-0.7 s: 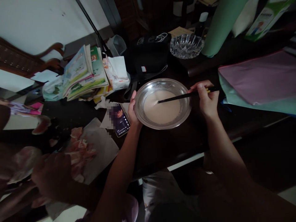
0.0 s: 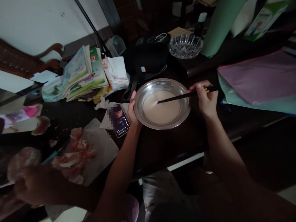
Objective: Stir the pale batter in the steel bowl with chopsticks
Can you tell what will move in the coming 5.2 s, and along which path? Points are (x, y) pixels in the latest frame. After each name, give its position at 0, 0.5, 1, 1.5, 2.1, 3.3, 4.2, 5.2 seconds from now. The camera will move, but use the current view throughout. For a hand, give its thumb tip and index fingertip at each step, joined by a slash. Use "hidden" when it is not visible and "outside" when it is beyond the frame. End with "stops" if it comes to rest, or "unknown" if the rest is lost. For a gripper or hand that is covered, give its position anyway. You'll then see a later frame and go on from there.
pair of black chopsticks: (188, 95) (194, 97) (186, 99) (186, 97) (190, 99) (186, 100) (191, 96) (186, 99)

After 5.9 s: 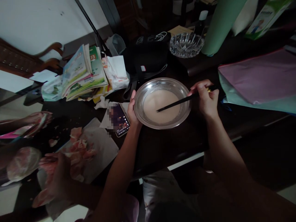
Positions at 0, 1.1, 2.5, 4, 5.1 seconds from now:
pair of black chopsticks: (187, 99) (190, 99) (194, 98) (195, 96) (194, 96)

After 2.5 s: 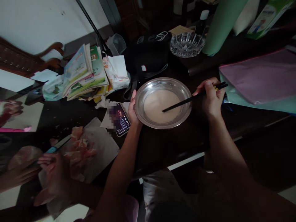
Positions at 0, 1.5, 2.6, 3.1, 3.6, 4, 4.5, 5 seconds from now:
pair of black chopsticks: (195, 98) (196, 96) (195, 96) (191, 99) (186, 96) (186, 96) (195, 95) (191, 98)
right hand: (205, 81)/(198, 89) (206, 81)/(199, 89) (206, 81)/(199, 88) (202, 83)/(195, 90) (199, 83)/(193, 90) (198, 84)/(193, 90) (205, 81)/(198, 89) (202, 82)/(196, 90)

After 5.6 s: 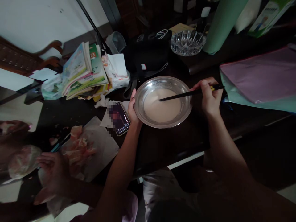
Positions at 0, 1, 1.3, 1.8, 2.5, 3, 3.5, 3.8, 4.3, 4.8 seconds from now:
pair of black chopsticks: (191, 93) (187, 97) (186, 98) (187, 93) (186, 95) (191, 95) (184, 97) (187, 98) (187, 93) (191, 95)
right hand: (204, 81)/(197, 89) (199, 83)/(193, 90) (200, 82)/(193, 90) (200, 82)/(194, 90) (198, 83)/(192, 90) (203, 81)/(195, 90) (197, 84)/(191, 90) (200, 82)/(193, 89) (199, 82)/(193, 89) (203, 81)/(195, 88)

